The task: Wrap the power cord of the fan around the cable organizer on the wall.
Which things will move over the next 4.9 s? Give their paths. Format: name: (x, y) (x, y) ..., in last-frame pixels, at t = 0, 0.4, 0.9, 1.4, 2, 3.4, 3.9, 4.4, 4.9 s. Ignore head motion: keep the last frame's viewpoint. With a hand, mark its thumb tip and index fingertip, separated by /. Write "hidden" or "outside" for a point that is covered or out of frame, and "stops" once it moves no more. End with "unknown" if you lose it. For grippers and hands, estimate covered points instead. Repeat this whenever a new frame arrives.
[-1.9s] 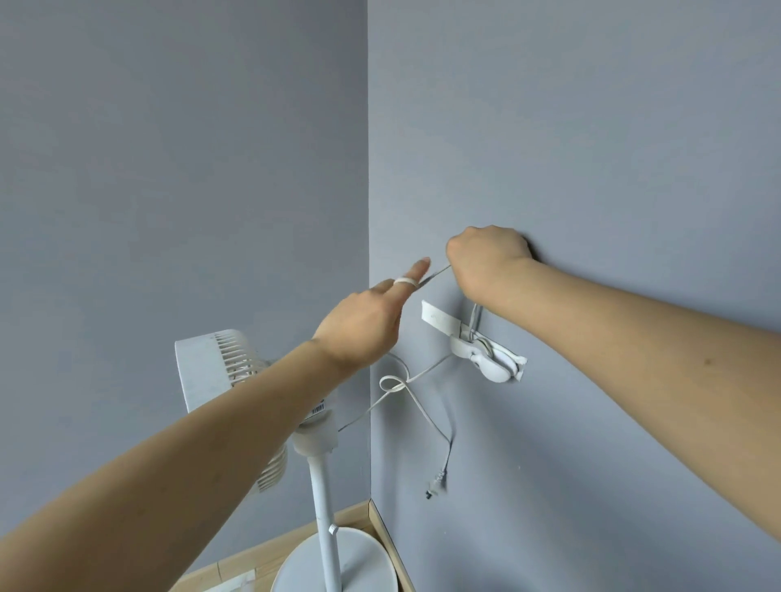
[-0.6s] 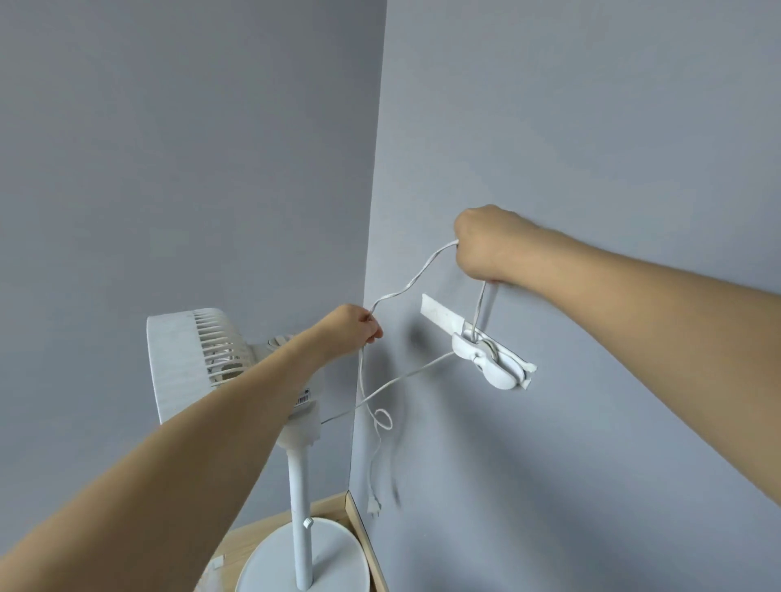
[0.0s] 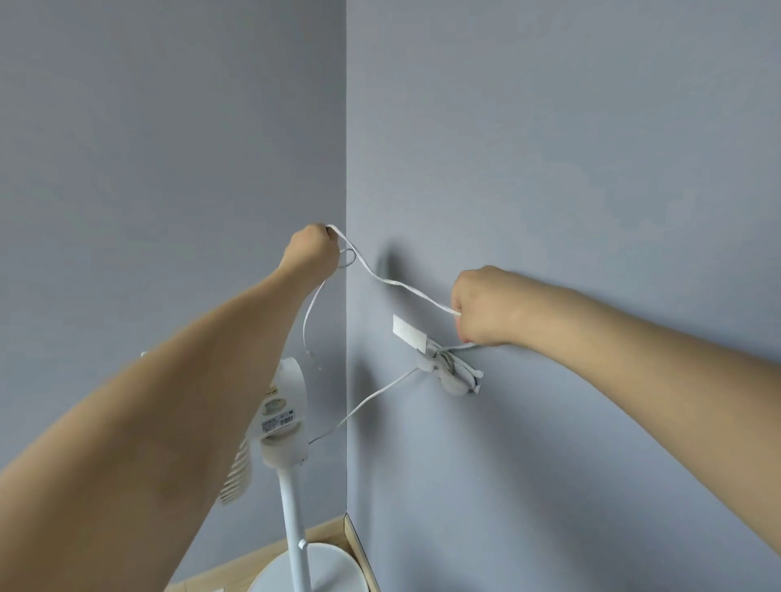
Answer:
white fan power cord with plug: (400, 284) (395, 294) (423, 452) (394, 440) (385, 455) (371, 400) (381, 361) (359, 372) (358, 370)
left hand: (322, 240)/(329, 256) (359, 261)/(345, 288) (382, 458)/(367, 481) (346, 519)/(338, 543) (327, 482)/(332, 484) (365, 490)/(361, 497) (376, 412)/(386, 417) (368, 400)/(382, 409) (363, 419)/(375, 415)
right hand: (482, 317)/(477, 322) (487, 382)/(496, 391) (485, 438)/(482, 456) (431, 422)/(436, 417) (396, 359)/(402, 372) (410, 375)/(400, 370) (407, 385)/(399, 387) (359, 355)/(370, 361) (365, 344)/(363, 353)

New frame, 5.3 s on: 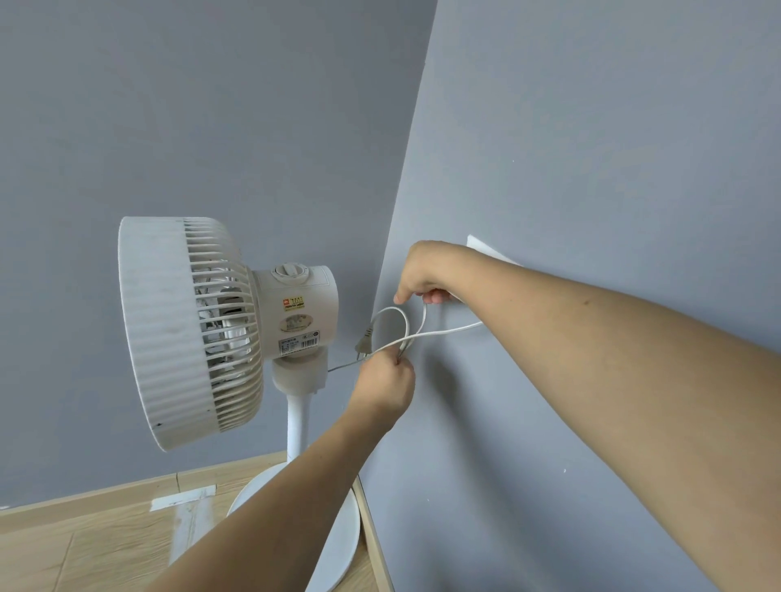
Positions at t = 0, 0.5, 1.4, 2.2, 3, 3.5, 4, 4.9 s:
white fan power cord with plug: (422, 317) (415, 321) (513, 197) (614, 174) (686, 412) (590, 421) (509, 369) (472, 324)
left hand: (393, 364)/(408, 364) (400, 352)/(412, 363) (508, 302)/(505, 307) (556, 257)/(553, 272) (595, 310)/(573, 312) (588, 316)/(565, 319) (372, 323)/(394, 331) (431, 288)/(420, 300)
right hand: (403, 299)/(427, 297) (413, 303)/(413, 310) (530, 92)/(505, 85) outside/(712, 19) outside (598, 538)/(569, 514) (461, 404)/(451, 412) (440, 321)/(430, 325)

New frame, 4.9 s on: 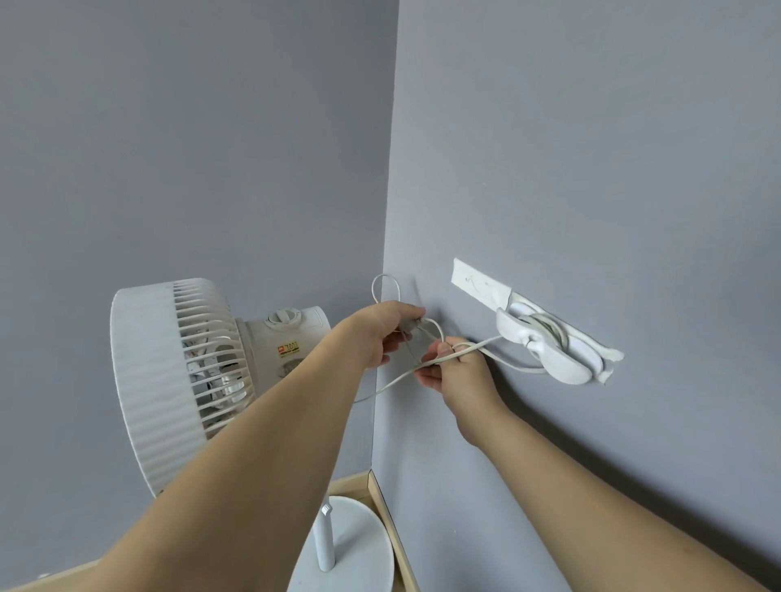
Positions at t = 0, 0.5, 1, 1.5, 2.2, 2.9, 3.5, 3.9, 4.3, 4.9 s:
white fan power cord with plug: (470, 347) (448, 330) (454, 271) (480, 255) (490, 243) (560, 240) (571, 164) (665, 440) (663, 489) (592, 533)
left hand: (426, 314)/(415, 328) (394, 293)/(396, 297) (389, 198)/(394, 197) (442, 169)/(452, 166) (442, 150)/(454, 154) (561, 111)/(552, 119) (507, 205)/(536, 244) (531, 574)/outside (494, 532)/(501, 544) (477, 509)/(477, 528)
right hand: (438, 348)/(427, 353) (432, 348)/(439, 317) (490, 347)/(478, 333) (544, 332)/(513, 332) (535, 335)/(524, 330) (599, 339)/(580, 354) (599, 230)/(566, 252) (671, 278)/(630, 279) (684, 371)/(680, 389) (627, 402)/(609, 339)

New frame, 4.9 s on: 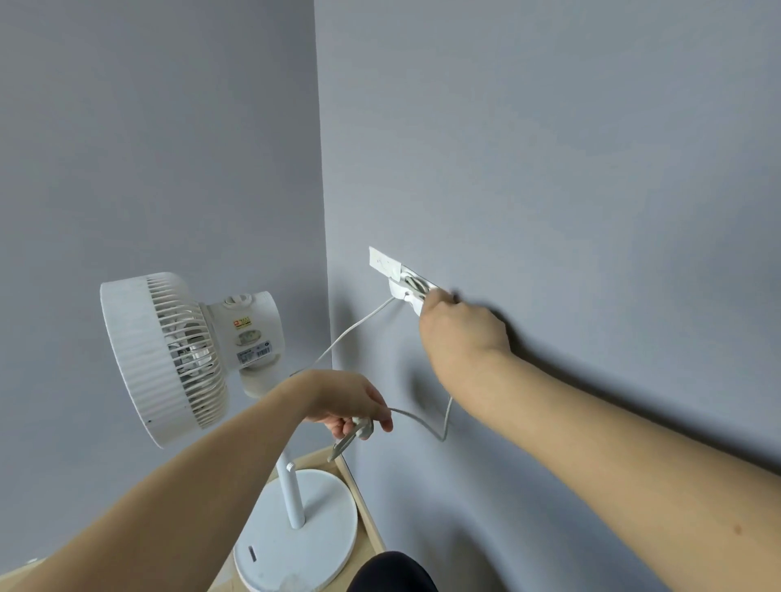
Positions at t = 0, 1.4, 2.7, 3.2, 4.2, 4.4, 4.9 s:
white fan power cord with plug: (448, 413) (380, 345) (363, 293) (367, 284) (392, 209) (381, 191) (358, 204)
left hand: (383, 416)/(385, 430) (341, 369)/(347, 371) (332, 323)/(320, 338) (338, 279)/(340, 286) (385, 179)/(389, 183) (356, 168)/(367, 168) (316, 213)/(300, 231)
right hand: (456, 323)/(450, 287) (403, 333)/(391, 344) (385, 292)/(379, 289) (379, 296)/(375, 291) (399, 253)/(410, 269) (397, 231)/(396, 223) (416, 206)/(403, 200)

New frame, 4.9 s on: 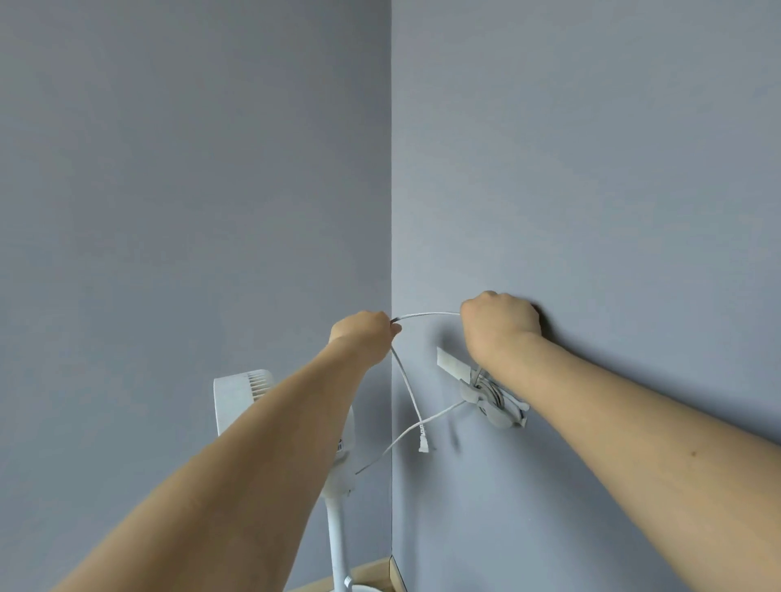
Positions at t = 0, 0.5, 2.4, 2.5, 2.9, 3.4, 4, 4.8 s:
white fan power cord with plug: (433, 314) (444, 280) (487, 425) (480, 420) (457, 400) (454, 368) (458, 367) (469, 372)
left hand: (394, 320)/(378, 335) (397, 277)/(399, 298) (415, 481)/(411, 496) (389, 464)/(392, 467) (421, 409)/(430, 412) (413, 319)/(413, 334) (439, 301)/(431, 312) (447, 292)/(441, 306)
right hand: (489, 319)/(476, 311) (488, 298)/(479, 304) unknown

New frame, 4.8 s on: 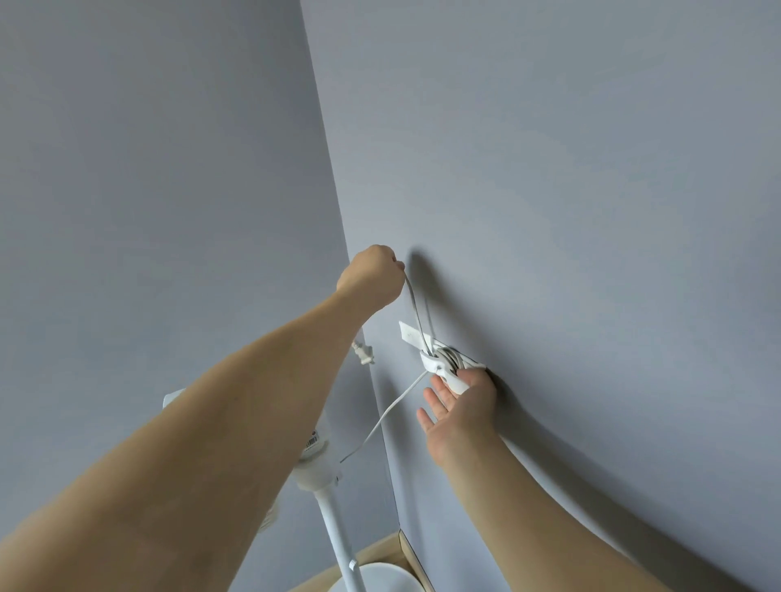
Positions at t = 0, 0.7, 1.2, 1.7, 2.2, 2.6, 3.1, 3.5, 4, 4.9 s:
white fan power cord with plug: (426, 342) (459, 369) (455, 366) (452, 362) (452, 361) (455, 357) (460, 355) (449, 358) (444, 363) (456, 366)
left hand: (391, 263)/(386, 279) (465, 349)/(475, 362) (458, 388)/(472, 394) (446, 419)/(450, 438) (426, 441)/(434, 452) (385, 404)/(398, 391) (411, 388)/(419, 396) (380, 332)/(381, 335) (435, 335)/(436, 357) (475, 396)/(468, 421)
right hand: (453, 374)/(437, 369) (506, 411)/(476, 424) (518, 432)/(487, 439) (497, 455)/(497, 463) (445, 395)/(436, 405) (438, 380)/(424, 381) (432, 374)/(419, 364) (440, 391)/(431, 381) (454, 360)/(435, 374) (523, 409)/(493, 418)

